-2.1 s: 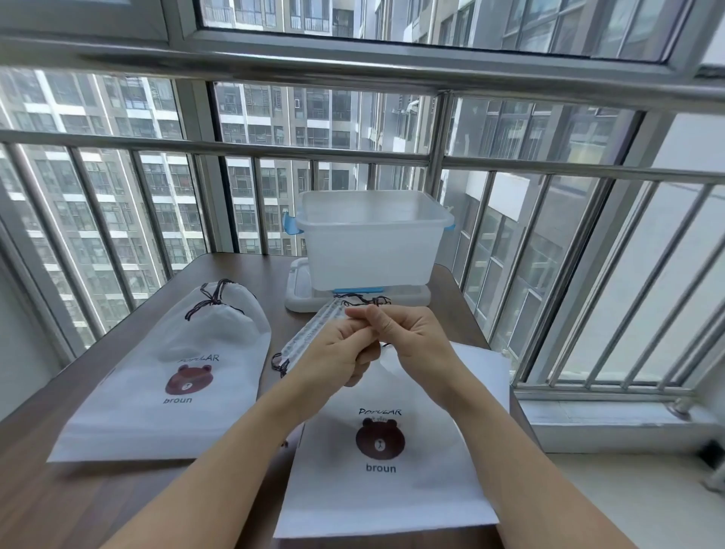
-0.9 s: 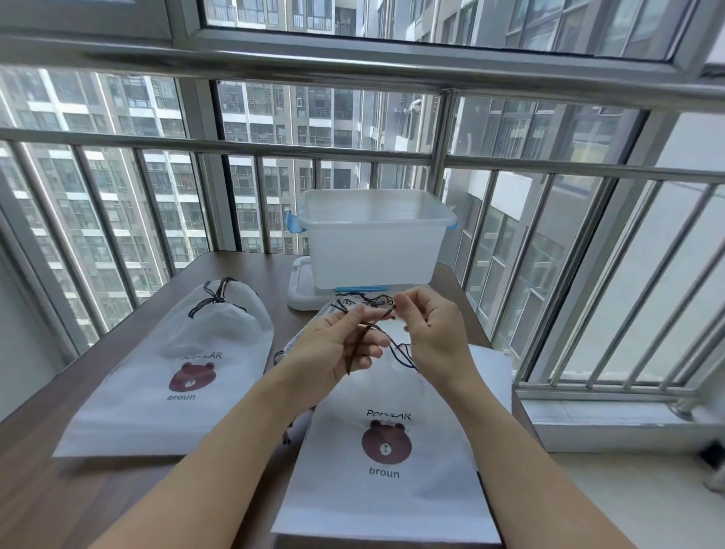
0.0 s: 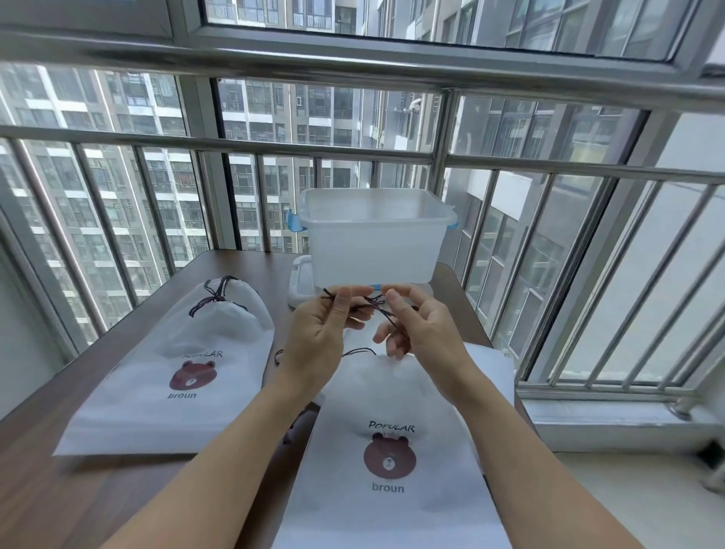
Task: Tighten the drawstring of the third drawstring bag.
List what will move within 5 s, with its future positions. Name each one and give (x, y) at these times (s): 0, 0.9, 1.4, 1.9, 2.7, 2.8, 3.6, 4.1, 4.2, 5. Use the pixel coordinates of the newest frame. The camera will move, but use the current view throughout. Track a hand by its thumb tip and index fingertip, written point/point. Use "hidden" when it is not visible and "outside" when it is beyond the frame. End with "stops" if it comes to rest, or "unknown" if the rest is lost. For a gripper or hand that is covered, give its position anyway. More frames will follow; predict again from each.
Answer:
white drawstring bag with bear print: (389, 451) (374, 441) (368, 440) (381, 440) (366, 443) (364, 446) (373, 447) (373, 452) (369, 452) (380, 468)
left hand: (343, 289)/(369, 290) (251, 271)/(285, 286) (354, 331)/(344, 331) (371, 327)/(350, 353) (363, 308)/(379, 323) (369, 308)/(382, 327) (374, 322)/(391, 326) (381, 333)/(394, 331) (379, 330)/(385, 316) (393, 353)/(396, 350)
right hand: (388, 290)/(378, 294) (469, 317)/(457, 304) (377, 341)/(389, 355) (384, 333)/(414, 356) (386, 318)/(390, 338) (383, 317)/(382, 320) (391, 307)/(386, 316) (393, 312)/(393, 324) (394, 315)/(392, 311) (383, 327)/(374, 327)

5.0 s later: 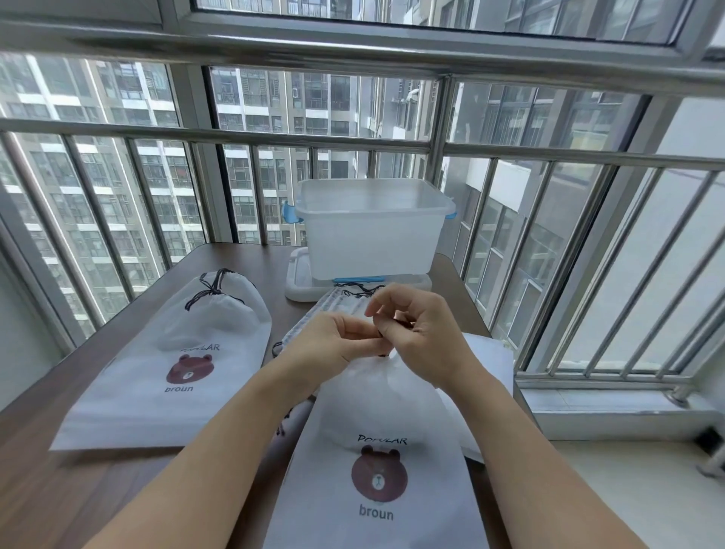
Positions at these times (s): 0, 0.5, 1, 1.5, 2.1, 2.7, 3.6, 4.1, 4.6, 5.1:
white drawstring bag with bear print: (378, 458) (382, 441) (379, 436) (372, 440) (373, 433) (384, 426) (361, 437) (366, 433) stops
left hand: (392, 344)/(395, 341) (356, 304)/(370, 320) (348, 289)/(371, 316) (375, 316)/(376, 321) (363, 310)/(363, 298) (367, 312)/(370, 309) (373, 322)/(370, 310) (371, 318)/(371, 302) (370, 318)/(373, 316) (367, 316)/(372, 314)
right hand: (381, 318)/(372, 318) (376, 311)/(372, 310) (374, 318)/(376, 325) (373, 320)/(378, 335) (375, 322)/(388, 323) (377, 319)/(379, 317) (365, 327)/(353, 327) (384, 315)/(371, 325) (385, 325)/(381, 307) (380, 314)/(372, 320)

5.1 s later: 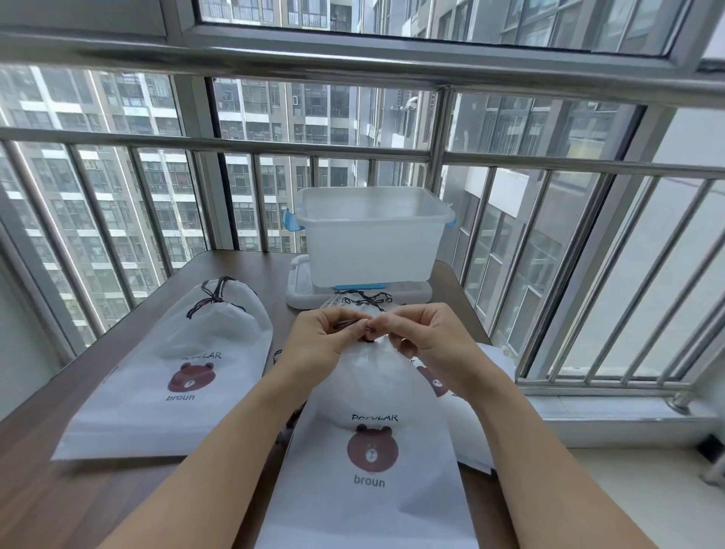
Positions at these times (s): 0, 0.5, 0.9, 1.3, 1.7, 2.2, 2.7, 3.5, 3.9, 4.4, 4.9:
left hand: (368, 324)/(373, 321) (368, 324)/(375, 319) (372, 328)/(378, 322) (374, 343)/(379, 337) (376, 344)/(377, 333) (367, 335)/(369, 324) (367, 327)/(371, 318) (367, 323)/(373, 307) (367, 321)/(374, 314) (365, 324)/(372, 317) (369, 332)/(380, 325)
right hand: (381, 322)/(373, 328) (367, 333)/(367, 327) (374, 335)/(385, 338) (378, 347)/(378, 357) (374, 341)/(374, 347) (384, 332)/(366, 326) (376, 325)/(373, 330) (380, 318)/(388, 335) (383, 323)/(383, 335) (365, 338)/(373, 339) (379, 337)/(380, 350)

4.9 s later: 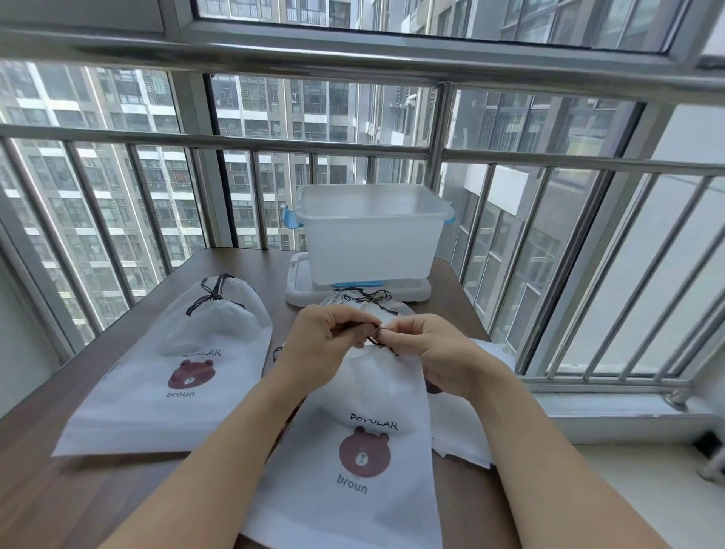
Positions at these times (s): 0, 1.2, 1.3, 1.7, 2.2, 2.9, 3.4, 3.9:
white drawstring bag with bear print: (361, 446) (349, 436) (349, 436) (345, 440) (351, 444) (364, 437) (361, 433) (352, 437)
right hand: (378, 334)/(380, 347) (390, 320)/(387, 318) (382, 307)/(383, 320) (363, 333)/(369, 337) (365, 334)/(373, 336) (373, 334)/(386, 318) (382, 322)/(382, 310) (390, 322)/(379, 308)

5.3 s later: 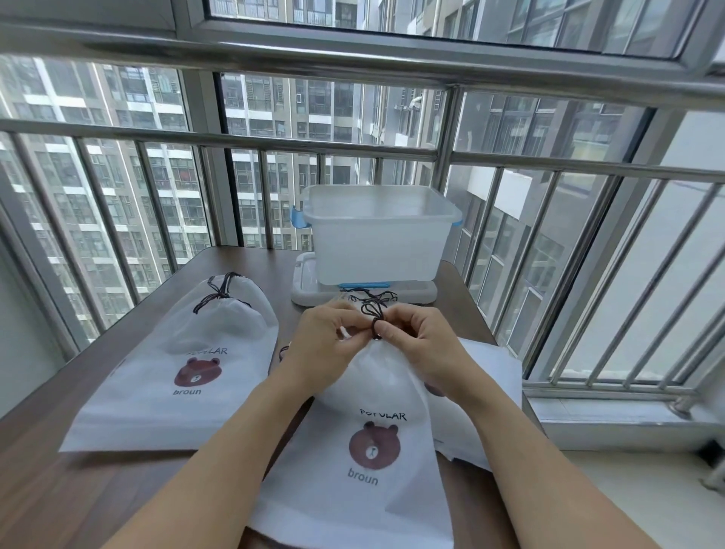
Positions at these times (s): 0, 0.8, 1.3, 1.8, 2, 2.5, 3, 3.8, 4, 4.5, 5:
left hand: (373, 330)/(380, 324) (376, 319)/(379, 320) (378, 317)/(387, 324) (379, 341)/(364, 318) (374, 340)/(364, 317) (376, 333)/(367, 316) (371, 312)/(376, 314) (378, 332)/(388, 317) (375, 328)/(383, 319) (369, 324)/(373, 341) (375, 324)/(377, 332)
right hand: (375, 322)/(370, 328) (383, 319)/(389, 332) (380, 316)/(380, 326) (377, 322)/(377, 333) (378, 321)/(377, 332) (376, 325)/(377, 340) (380, 321)/(373, 335) (379, 331)/(382, 345) (378, 333)/(379, 343) (378, 327)/(382, 324) (383, 323)/(378, 334)

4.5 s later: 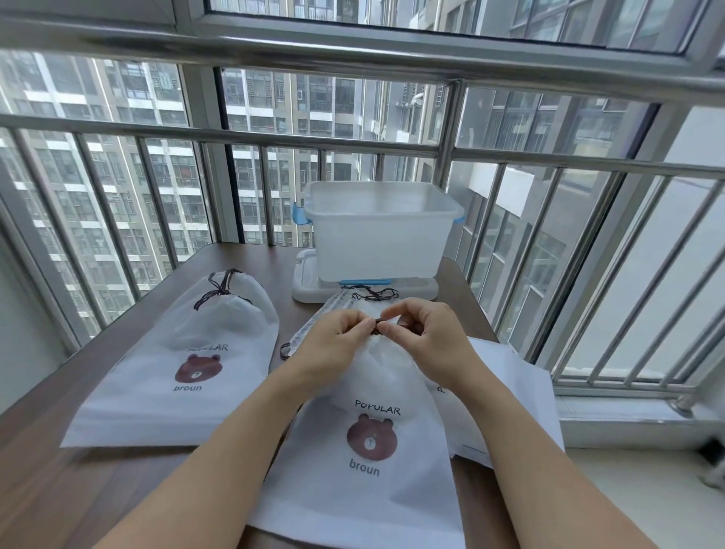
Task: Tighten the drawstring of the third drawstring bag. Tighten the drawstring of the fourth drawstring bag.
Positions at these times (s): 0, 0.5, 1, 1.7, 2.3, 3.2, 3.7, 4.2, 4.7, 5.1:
white drawstring bag with bear print: (370, 432) (371, 431) (359, 435) (360, 425) (358, 414) (225, 368) (199, 365) stops
white drawstring bag with bear print: (450, 400) (450, 400) (450, 400) (450, 400) (450, 400) (412, 401) (397, 391) (397, 382) (364, 392) (369, 392)
left hand: (370, 320)/(373, 338) (376, 321)/(378, 328) (379, 336)/(382, 322) (370, 324)/(370, 321) (361, 314)/(358, 314) (222, 306)/(217, 301) (305, 351)/(302, 301) (332, 296)/(324, 310) (336, 303)/(327, 282) (277, 275)/(297, 276)
right hand: (379, 323)/(383, 320) (384, 320)/(379, 330) (385, 328)/(379, 338) (396, 318)/(387, 325) (380, 351)/(384, 329) (349, 351)/(388, 327) (385, 307)/(392, 322) (386, 306)/(416, 268) (415, 291)/(428, 324) (453, 283)/(460, 303)

